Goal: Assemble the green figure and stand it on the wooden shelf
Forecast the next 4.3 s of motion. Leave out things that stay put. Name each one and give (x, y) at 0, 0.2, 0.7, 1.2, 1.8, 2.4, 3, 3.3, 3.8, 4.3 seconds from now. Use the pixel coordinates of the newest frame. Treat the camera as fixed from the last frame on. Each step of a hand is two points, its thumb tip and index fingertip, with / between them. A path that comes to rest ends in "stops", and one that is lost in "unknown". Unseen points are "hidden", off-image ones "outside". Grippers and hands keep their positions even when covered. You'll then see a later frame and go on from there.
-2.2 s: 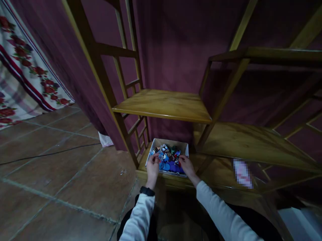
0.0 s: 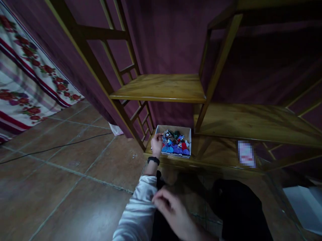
green toy figure: (176, 135) (176, 135) (176, 135) (176, 135) (178, 137) (181, 155) (199, 166) (204, 164) (207, 165) (215, 168)
left hand: (160, 139)/(162, 135) (162, 137)/(164, 134) (166, 141)/(168, 138) (171, 141)/(174, 135) (172, 143)/(167, 139) (183, 172)/(178, 164) (211, 201)/(197, 189) (214, 199)/(200, 182) (219, 202)/(206, 186) (235, 216)/(212, 196)
right hand: (157, 204)/(153, 207) (157, 192)/(157, 190) (178, 157)/(176, 159) (174, 141)/(175, 142) (179, 144)/(179, 142) (190, 166)/(189, 158) (215, 186)/(210, 173) (235, 199)/(226, 178) (234, 196)/(228, 175) (239, 195)/(224, 178)

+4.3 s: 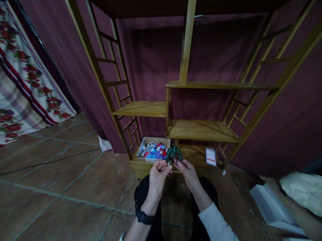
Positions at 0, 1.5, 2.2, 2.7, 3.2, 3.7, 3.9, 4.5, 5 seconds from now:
green toy figure: (174, 155) (176, 162) (174, 161) (176, 162) (177, 163) (176, 163) (175, 161) (176, 162) (174, 164)
left hand: (173, 167)/(166, 164) (174, 169)/(171, 166) (173, 167)/(172, 165) (175, 170)/(172, 168) (175, 171)/(173, 168) (175, 170)/(173, 167) (175, 169)/(172, 166) (175, 171)/(172, 169) (173, 172)/(171, 170)
right hand: (179, 162)/(176, 159) (182, 169)/(182, 164) (181, 169)/(181, 164) (181, 169)/(182, 165) (182, 168)/(183, 165) (182, 168)/(183, 164) (182, 169)/(183, 164) (181, 170)/(182, 165) (180, 172)/(180, 167)

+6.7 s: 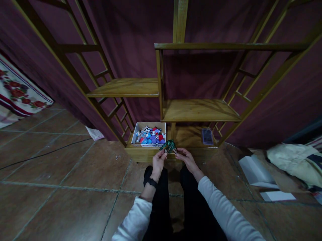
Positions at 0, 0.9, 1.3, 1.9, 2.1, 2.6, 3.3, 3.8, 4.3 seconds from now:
green toy figure: (170, 147) (169, 146) (168, 146) (167, 147) (167, 147) (171, 146) (176, 149) (171, 149) (163, 145)
left hand: (168, 153)/(167, 151) (167, 154)/(166, 152) (167, 154)/(166, 151) (166, 156)/(164, 153) (166, 156)/(164, 153) (170, 156)/(166, 155) (176, 160)/(171, 158) (170, 157)/(167, 156) (165, 153)/(165, 151)

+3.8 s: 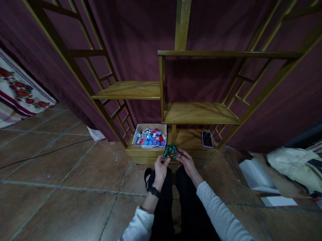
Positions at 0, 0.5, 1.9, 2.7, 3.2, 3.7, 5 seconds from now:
green toy figure: (171, 151) (164, 147) (167, 147) (171, 146) (175, 147) (179, 150) (179, 151)
left hand: (170, 159)/(167, 158) (165, 154)/(165, 152) (170, 158)/(171, 155) (170, 156)/(166, 153) (174, 158)/(169, 155) (176, 160)/(171, 155) (176, 160)/(172, 155)
right hand: (180, 155)/(179, 150) (176, 160)/(173, 155) (177, 164)/(174, 155) (179, 157)/(179, 150) (181, 154)/(181, 149) (183, 154)/(183, 149) (181, 156)/(181, 151)

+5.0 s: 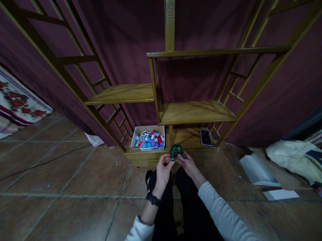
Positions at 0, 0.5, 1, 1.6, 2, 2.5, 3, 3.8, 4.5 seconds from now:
green toy figure: (177, 151) (171, 149) (170, 149) (168, 149) (170, 149) (173, 150) (175, 151) (179, 152) (173, 152)

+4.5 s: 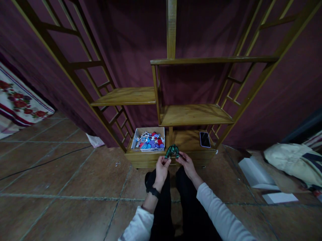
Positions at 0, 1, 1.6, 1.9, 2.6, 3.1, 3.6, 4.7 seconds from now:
green toy figure: (173, 152) (170, 150) (170, 149) (170, 149) (172, 149) (177, 149) (179, 149) (174, 149)
left hand: (171, 160)/(167, 159) (170, 160)/(167, 157) (170, 159)/(166, 157) (169, 158)/(166, 157) (171, 157)/(169, 157) (170, 159)/(169, 156) (177, 160)/(174, 156) (167, 155)/(169, 153)

